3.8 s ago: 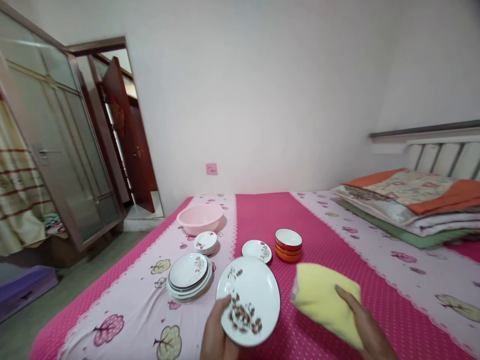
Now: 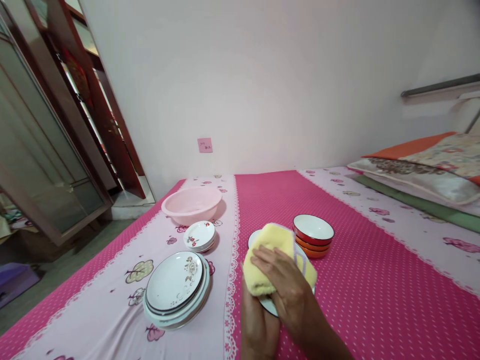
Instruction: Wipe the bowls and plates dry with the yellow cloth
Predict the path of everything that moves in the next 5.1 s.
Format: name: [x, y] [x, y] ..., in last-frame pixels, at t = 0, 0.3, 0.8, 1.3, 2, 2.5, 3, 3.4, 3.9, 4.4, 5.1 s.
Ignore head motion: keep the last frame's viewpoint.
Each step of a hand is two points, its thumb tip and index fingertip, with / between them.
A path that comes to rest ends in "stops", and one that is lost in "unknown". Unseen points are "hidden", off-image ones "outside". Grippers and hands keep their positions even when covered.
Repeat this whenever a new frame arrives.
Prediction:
white plate with brown flowers: [275, 290] [256, 269] [273, 281] [287, 304] [259, 274] [274, 287] [252, 272] [268, 287] [252, 275] [268, 301] [273, 302]
yellow cloth: [276, 260] [290, 274] [330, 251] [303, 269] [294, 274] [291, 275] [287, 276] [305, 280] [290, 277] [300, 291] [311, 285]
left hand: [250, 264]/[263, 252] [231, 266]/[247, 251] [257, 266]/[265, 257] [280, 283]/[288, 273] [243, 265]/[242, 257] [253, 263]/[252, 256] [227, 269]/[224, 265] [241, 260]/[235, 255] [225, 266]/[219, 261] [254, 267]/[246, 277] [253, 267]/[250, 262]
right hand: [271, 276]/[249, 259] [291, 289]/[267, 278] [333, 247]/[329, 240] [291, 281]/[284, 249] [278, 261]/[273, 252] unknown

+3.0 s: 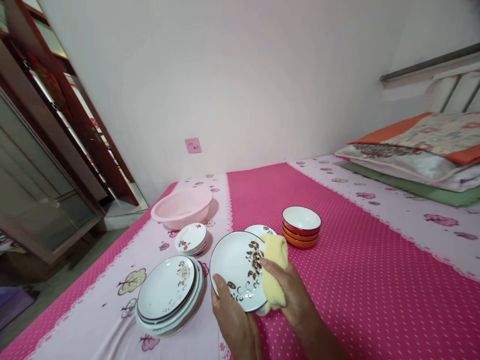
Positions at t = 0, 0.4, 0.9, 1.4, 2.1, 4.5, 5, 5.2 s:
white plate with brown flowers: [241, 271] [257, 285] [241, 274] [257, 299] [261, 299] [265, 291] [267, 291] [269, 291]
yellow cloth: [275, 272] [291, 274] [276, 273] [287, 285] [296, 279] hidden hidden hidden
left hand: [217, 271]/[216, 267] [229, 261]/[226, 256] [214, 269]/[210, 264] [241, 267]/[235, 277] [239, 268]/[239, 261] [243, 265]/[246, 264] [254, 277]/[248, 260] [253, 271]/[253, 263]
right hand: [260, 257]/[257, 253] [270, 264]/[267, 259] [260, 260]/[256, 255] [269, 280]/[269, 274] [276, 271]/[269, 265] unknown

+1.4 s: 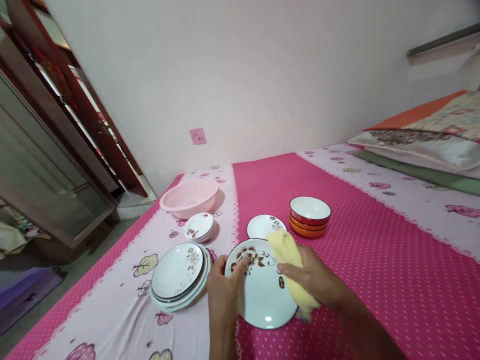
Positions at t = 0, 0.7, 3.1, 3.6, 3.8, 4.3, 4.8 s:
white plate with brown flowers: [263, 283] [267, 284] [270, 276] [272, 276] [275, 275] [274, 276] [276, 272]
yellow cloth: [293, 271] [302, 265] hidden hidden hidden [308, 264] [308, 262]
left hand: [247, 254]/[241, 263] [246, 254]/[245, 248] [249, 252]/[252, 251] [260, 263]/[254, 247] [259, 257]/[259, 250] [257, 257]/[256, 250] [201, 265]/[193, 257]
right hand: [275, 266]/[274, 260] [282, 257]/[274, 251] unknown

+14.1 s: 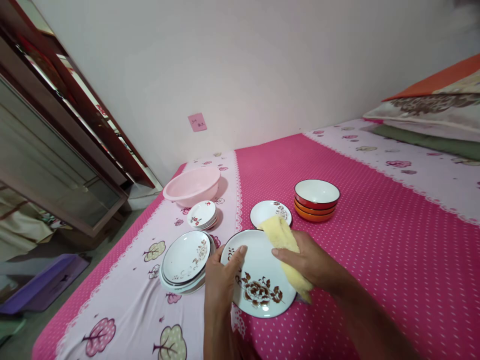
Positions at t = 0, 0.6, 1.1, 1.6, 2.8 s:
white plate with brown flowers: [259, 273] [263, 271] [260, 274] [266, 272] [274, 249]
yellow cloth: [288, 255] [292, 253] [290, 255] [294, 254] [309, 240]
left hand: [245, 245]/[241, 245] [242, 251]/[243, 243] [238, 243]/[238, 249] [242, 255]/[241, 240] [262, 259]/[259, 245]
right hand: [270, 252]/[265, 242] [273, 248]/[274, 245] [271, 250]/[270, 244] [277, 244]/[273, 239] [292, 233]/[288, 223]

